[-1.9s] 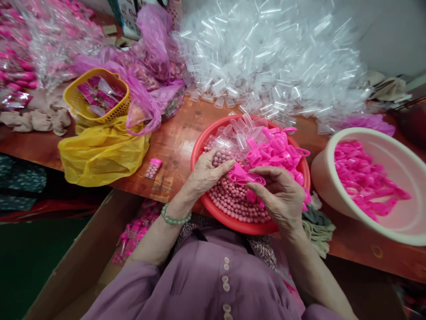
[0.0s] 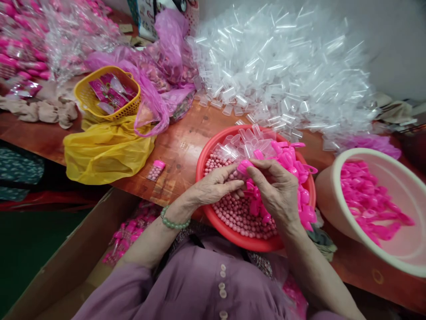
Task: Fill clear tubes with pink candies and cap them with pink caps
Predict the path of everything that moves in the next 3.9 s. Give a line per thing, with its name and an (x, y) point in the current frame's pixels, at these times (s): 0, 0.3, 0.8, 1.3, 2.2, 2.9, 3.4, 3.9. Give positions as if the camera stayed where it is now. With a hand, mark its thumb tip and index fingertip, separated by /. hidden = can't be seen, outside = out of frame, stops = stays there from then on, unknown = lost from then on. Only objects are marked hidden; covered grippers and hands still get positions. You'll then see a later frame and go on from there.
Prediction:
clear candy tube: (236, 176) (235, 176) (231, 174) (234, 177) (160, 171) (152, 172) stops
pink cap: (244, 166) (242, 166) (238, 165) (238, 166) (163, 163) (153, 163) stops
left hand: (254, 185)/(258, 177) (251, 187)/(255, 179) (247, 176)/(246, 177) (243, 176)/(240, 182) (160, 157)/(167, 166) (225, 157)/(230, 158) (233, 184)/(233, 180) (228, 178)/(226, 181)
right hand: (247, 168)/(246, 163) (246, 168)/(246, 165) (239, 173)/(240, 163) (227, 182)/(236, 157) (270, 191)/(276, 180) (234, 175)/(235, 171) (226, 188)/(225, 175) (227, 190)/(226, 190)

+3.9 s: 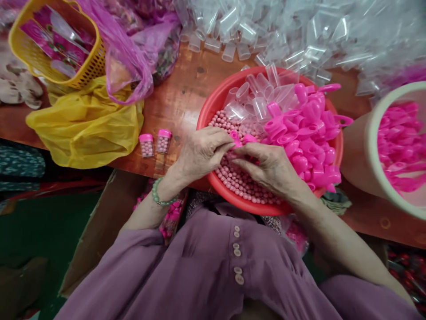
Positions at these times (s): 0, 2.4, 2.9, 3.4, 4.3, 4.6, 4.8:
clear candy tube: hidden (253, 168) (237, 159) (249, 165) (232, 143) (235, 140) (237, 142)
left hand: (235, 144)/(234, 148) (250, 170)/(262, 150) (250, 171)/(255, 159) (262, 172)/(261, 160) (251, 162)/(247, 140) (242, 156)/(250, 136) (238, 136)/(252, 137)
right hand: (235, 158)/(233, 158) (220, 139)/(219, 140) (265, 152)/(245, 143) (269, 164)/(263, 156) (246, 160)/(240, 158) (260, 151)/(246, 142) (276, 136)/(267, 131)

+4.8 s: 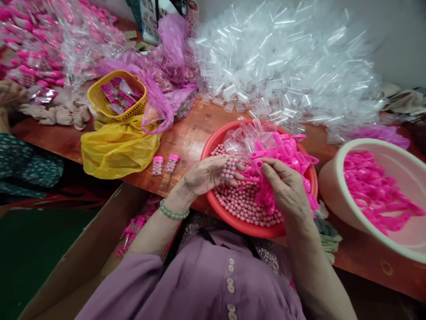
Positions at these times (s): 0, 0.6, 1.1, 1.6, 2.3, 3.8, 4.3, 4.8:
clear candy tube: (230, 166) (227, 161) (229, 162) (232, 168) (233, 172) (231, 171) (230, 171) (230, 176)
pink cap: (256, 167) (242, 170) (240, 172) (248, 162) (245, 168) (237, 161) (236, 161) (236, 164)
left hand: (231, 162)/(241, 164) (244, 165)/(233, 160) (245, 171)/(243, 169) (244, 177)/(240, 175) (246, 180)/(235, 180) (244, 173)/(241, 177) (240, 169)/(237, 179) (235, 150)/(240, 169)
right hand: (259, 165)/(253, 161) (248, 180)/(254, 168) (238, 177)/(238, 155) (247, 163)/(246, 156) (245, 168)/(239, 163) (237, 164)/(237, 156) (223, 178)/(231, 152) (222, 179)/(230, 154)

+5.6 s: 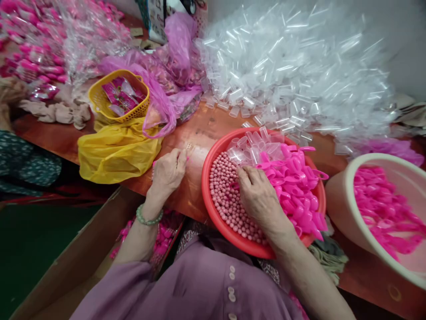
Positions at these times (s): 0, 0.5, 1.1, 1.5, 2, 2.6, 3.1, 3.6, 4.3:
clear candy tube: (206, 181) (186, 165) stops
left hand: (185, 152)/(186, 160) (224, 171)/(225, 171) (227, 184)/(226, 187) (217, 184)/(225, 181) (217, 181)/(225, 162) (234, 188)/(232, 162) (216, 176)/(224, 159) (171, 148)/(202, 138) (185, 152)/(216, 143)
right hand: (244, 181)/(236, 170) (235, 161)/(232, 158) (231, 174)/(219, 171) (228, 173)/(228, 181) (220, 191)/(222, 186) (235, 186)/(228, 175) (234, 182)/(229, 183) (229, 188)/(225, 189) (221, 184)/(229, 178)

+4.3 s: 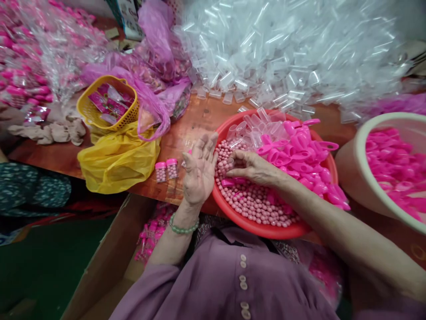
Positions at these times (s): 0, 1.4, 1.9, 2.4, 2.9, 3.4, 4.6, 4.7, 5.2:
clear candy tube: (230, 164) (237, 156) (234, 156) (228, 154) (227, 157) (240, 160) (234, 170) (233, 169) (237, 168)
pink cap: hidden hidden (238, 172) (242, 161) (242, 169) (269, 152) (240, 158) stops
left hand: (182, 148)/(213, 134) (249, 166)/(246, 151) (235, 170)/(238, 144) (245, 161)/(236, 144) (248, 165)/(240, 147) (252, 168)/(251, 157) (256, 177)/(252, 172) (254, 175)/(250, 173) (258, 172)/(249, 173)
right hand: (225, 175)/(232, 167) (238, 181)/(233, 177) (246, 171)/(243, 171) (252, 165)/(247, 161) (245, 167)/(253, 158) (260, 152)/(258, 140) (247, 158)/(248, 152) (246, 159)/(246, 152) (235, 174)/(238, 144)

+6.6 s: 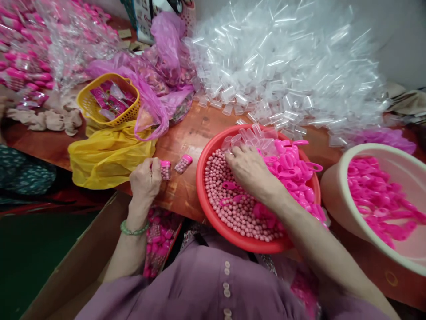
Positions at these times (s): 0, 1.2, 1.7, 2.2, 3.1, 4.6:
clear candy tube: hidden (228, 152) hidden hidden (227, 172) (230, 169)
left hand: (158, 160)/(161, 165) (220, 178)/(210, 154) (221, 182)/(210, 155) (206, 183)/(210, 154) (222, 185)/(221, 152) (239, 180)/(232, 170)
right hand: (232, 161)/(228, 162) (220, 161)/(223, 154) (216, 174)/(223, 177) (224, 184)/(212, 180) (225, 188)/(218, 164) (235, 188)/(235, 189)

